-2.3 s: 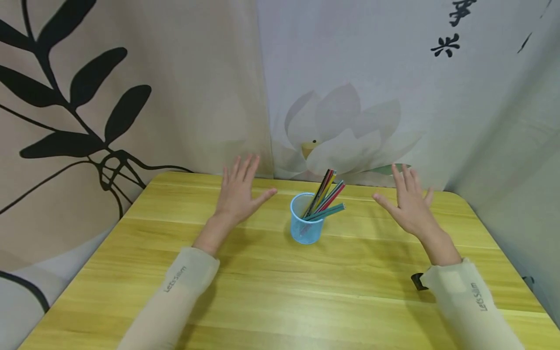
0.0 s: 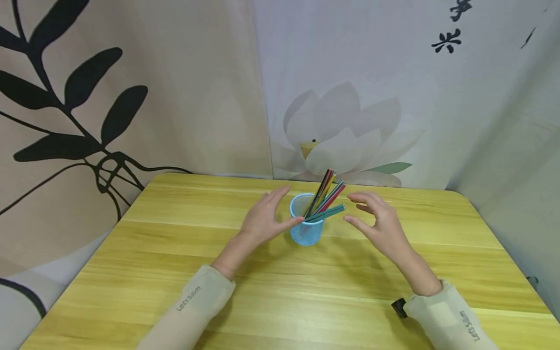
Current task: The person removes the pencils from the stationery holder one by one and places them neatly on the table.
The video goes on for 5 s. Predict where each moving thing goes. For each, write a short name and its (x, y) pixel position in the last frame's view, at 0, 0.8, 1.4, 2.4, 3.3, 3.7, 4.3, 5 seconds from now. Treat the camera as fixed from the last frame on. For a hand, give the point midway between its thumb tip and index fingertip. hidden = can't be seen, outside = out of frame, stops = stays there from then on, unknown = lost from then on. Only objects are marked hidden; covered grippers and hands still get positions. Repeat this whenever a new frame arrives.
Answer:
teal pencil: hidden (326, 213) (328, 208) (342, 195) (358, 191) (362, 194) (362, 202) (360, 210)
right hand: (342, 208) (322, 217) (325, 207) (353, 180) (367, 169) (368, 171) (367, 178) (359, 185)

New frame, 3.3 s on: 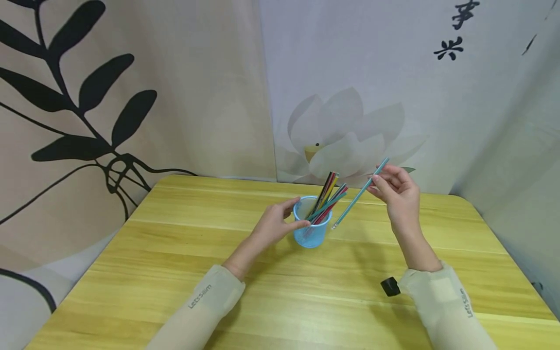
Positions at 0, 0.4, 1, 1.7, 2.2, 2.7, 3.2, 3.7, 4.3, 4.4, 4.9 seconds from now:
teal pencil: (361, 193) (364, 197) (365, 205) (363, 213) (358, 219) (355, 222) (354, 225) (352, 228) (352, 231) stops
right hand: (369, 172) (371, 174) (370, 182) (362, 188) (358, 195) (353, 198) (351, 202) (348, 205) (346, 209) stops

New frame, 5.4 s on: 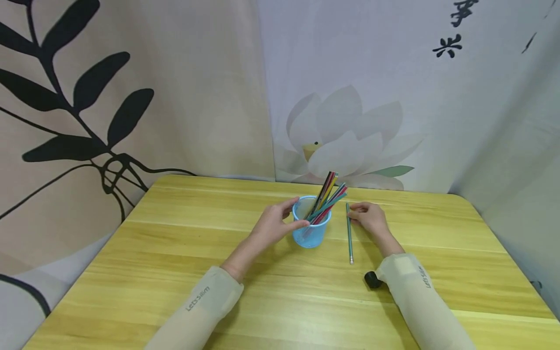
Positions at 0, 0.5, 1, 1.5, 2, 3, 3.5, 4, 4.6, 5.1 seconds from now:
red pencil: hidden hidden hidden (330, 204) (332, 204) (355, 186) (369, 178) (382, 172) (392, 170) (393, 177)
right hand: (344, 210) (344, 206) (336, 206) (329, 202) (332, 198) (367, 171) (388, 161) (402, 155) (412, 151) (409, 156)

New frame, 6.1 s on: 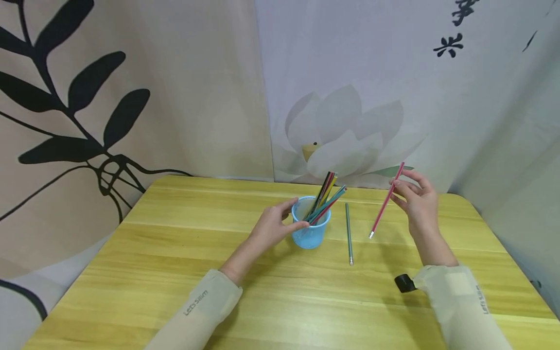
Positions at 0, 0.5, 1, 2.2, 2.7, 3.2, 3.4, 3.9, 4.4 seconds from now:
red pencil: (387, 200) (382, 208) (376, 214) (365, 230) (365, 232) (363, 235) stops
right hand: (392, 175) (384, 182) (375, 190) (360, 206) (358, 210) (356, 213) stops

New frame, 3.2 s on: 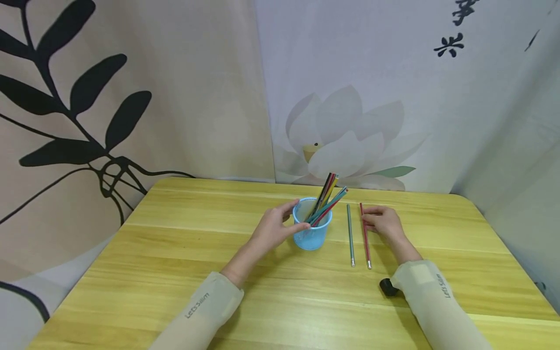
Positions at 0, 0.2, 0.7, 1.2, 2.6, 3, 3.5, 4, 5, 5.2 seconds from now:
red patterned pencil: (325, 214) (325, 214) (325, 214) (325, 214) (325, 214) (325, 214) (325, 214) (328, 212) (338, 205) (341, 203)
right hand: (357, 213) (357, 214) (356, 216) (357, 215) (351, 207) (346, 204) (339, 200) (335, 201) (347, 192) (351, 189)

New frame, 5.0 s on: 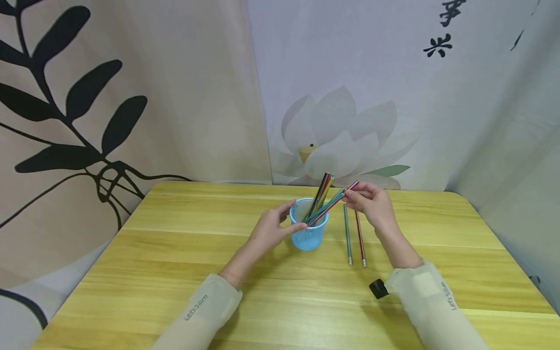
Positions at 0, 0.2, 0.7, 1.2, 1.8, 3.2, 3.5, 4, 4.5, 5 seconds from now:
red patterned pencil: (333, 204) (336, 202) (342, 199) (350, 194) (363, 189) (381, 203) (383, 207) (383, 214) (380, 221) (377, 228)
right hand: (342, 191) (346, 188) (354, 184) (363, 178) (376, 172) (386, 178) (386, 180) (383, 185) (379, 193) (371, 200)

